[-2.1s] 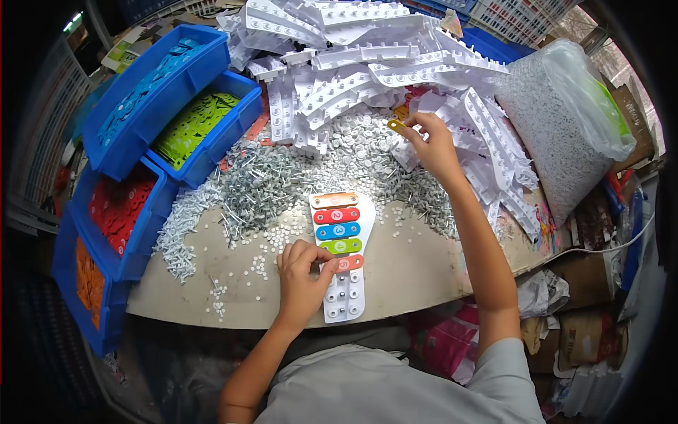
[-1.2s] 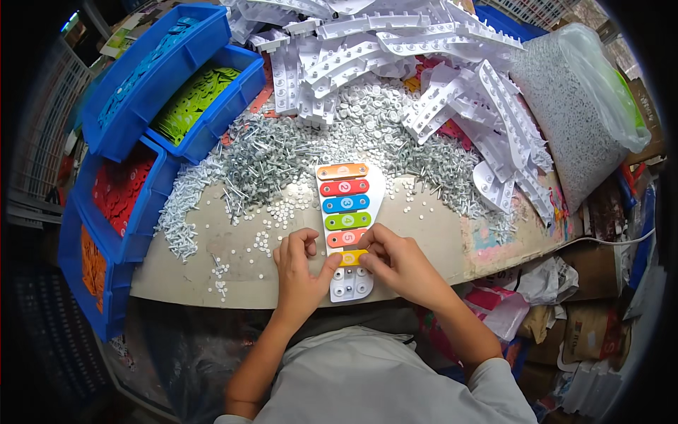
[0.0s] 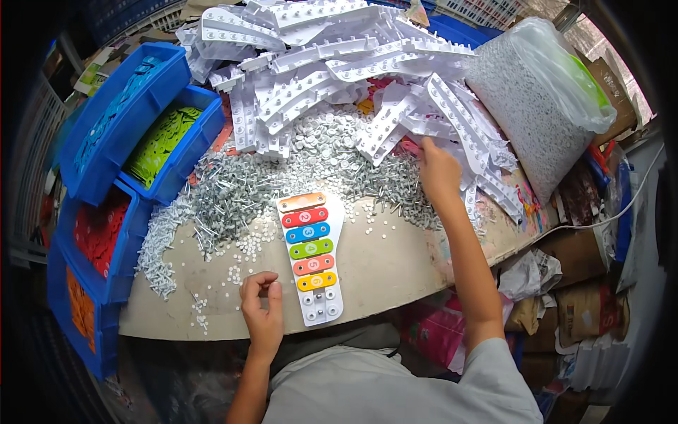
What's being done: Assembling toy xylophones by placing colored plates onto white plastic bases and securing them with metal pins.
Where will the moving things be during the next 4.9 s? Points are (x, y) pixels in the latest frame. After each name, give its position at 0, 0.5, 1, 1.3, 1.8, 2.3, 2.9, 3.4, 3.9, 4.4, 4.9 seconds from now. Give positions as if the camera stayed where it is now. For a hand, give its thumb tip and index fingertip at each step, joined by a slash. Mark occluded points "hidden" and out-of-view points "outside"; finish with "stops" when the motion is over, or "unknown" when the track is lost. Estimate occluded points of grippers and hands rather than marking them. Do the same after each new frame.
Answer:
pink xylophone plate: (414, 146) (320, 299) (318, 332) (315, 298) stops
purple xylophone plate: hidden hidden hidden hidden hidden hidden hidden (337, 323) (322, 340) (318, 316) (325, 313)
left hand: (275, 284)/(272, 279) (300, 298)/(292, 294) (320, 327)/(308, 321) (304, 295)/(286, 291) (300, 298)/(287, 293) (283, 293)/(277, 290) (283, 291)/(279, 286) (319, 323)/(326, 313) (317, 327)/(306, 308) (306, 311)/(289, 291) (315, 308)/(298, 286)
right hand: (420, 156)/(417, 150) (340, 297)/(332, 291) (326, 320)/(328, 313) (327, 293)/(337, 292) (324, 290)/(339, 288) (480, 192)/(477, 196) (486, 194)/(488, 197) (353, 320)/(355, 316) (333, 338)/(333, 330) (329, 311)/(339, 308) (342, 304)/(353, 299)

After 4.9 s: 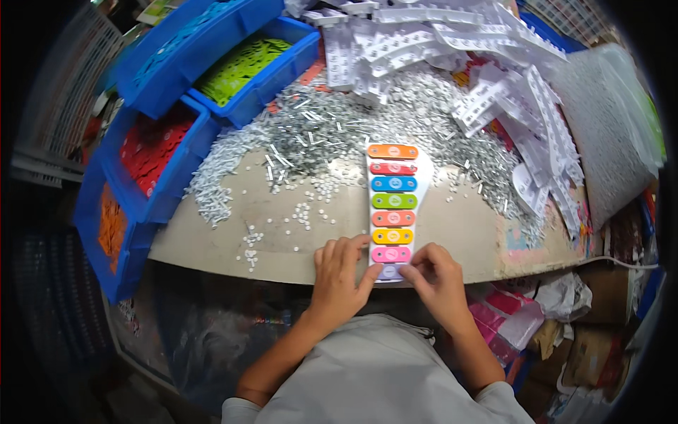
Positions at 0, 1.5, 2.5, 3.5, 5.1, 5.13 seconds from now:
white fastening pin: hidden (328, 208) (376, 149) stops
white fastening pin: hidden (505, 201) (411, 150) stops
white fastening pin: hidden hidden hidden (468, 182) (422, 160) (421, 155)
left hand: (377, 266)/(367, 238) (315, 206)/(320, 209) (374, 145)/(368, 152) (273, 138)/(270, 137) (367, 159)/(369, 162) (369, 160)/(371, 163)
right hand: (404, 269)/(416, 265) (497, 206)/(500, 201) (411, 150)/(421, 152) (460, 187)/(459, 192) (430, 170)/(432, 165) (427, 167)/(429, 162)

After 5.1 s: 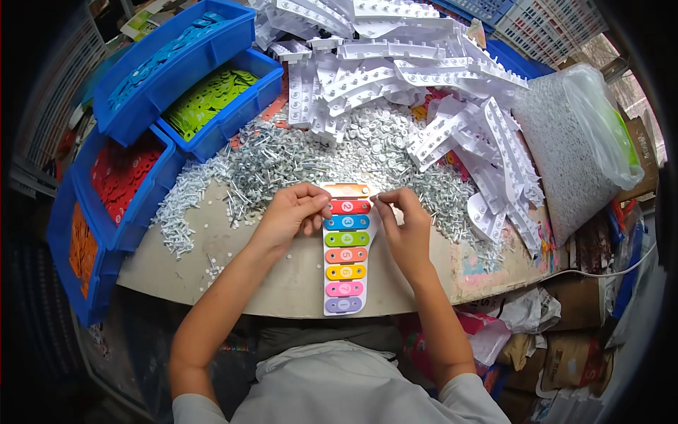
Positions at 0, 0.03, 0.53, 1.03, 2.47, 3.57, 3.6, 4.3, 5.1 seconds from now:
white fastening pin: hidden hidden hidden hidden hidden (398, 217) (390, 216) (365, 220) (364, 222)
left hand: (322, 196)/(325, 198) (324, 197)/(326, 199) (334, 200)/(330, 199) (339, 203)/(322, 205) (210, 181)/(205, 181) (320, 217)/(325, 218) (321, 216)/(326, 218) (334, 219)/(320, 221) (331, 219)/(324, 228)
right hand: (384, 206)/(385, 201) (381, 202)/(382, 198) (372, 206)/(373, 204) (362, 201)/(375, 196) (464, 242)/(466, 240) (399, 223)/(402, 219) (393, 223)/(396, 218) (367, 218)/(387, 212) (367, 217)/(377, 202)

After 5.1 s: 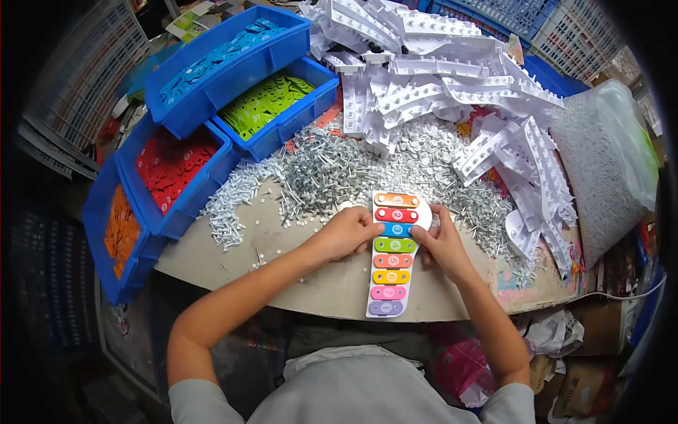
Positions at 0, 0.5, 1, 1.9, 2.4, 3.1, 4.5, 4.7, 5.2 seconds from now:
white fastening pin: hidden hidden hidden hidden hidden hidden (348, 249) (375, 255) (377, 258)
white fastening pin: hidden hidden hidden hidden hidden hidden (485, 248) (420, 255) (407, 259)
left hand: (380, 225)/(372, 233) (253, 194)/(268, 177) (257, 193)/(265, 181) (374, 244)/(378, 241) (382, 240)/(370, 238) (384, 240)/(381, 235) (347, 249)/(342, 244) (371, 257)/(371, 256) (379, 256)/(372, 253)
right hand: (414, 226)/(424, 212) (435, 232)/(436, 226) (499, 253)/(502, 251) (416, 254)/(418, 248) (411, 245)/(417, 253) (408, 241)/(408, 244) (482, 256)/(483, 251) (425, 262)/(430, 255) (406, 264)/(415, 262)

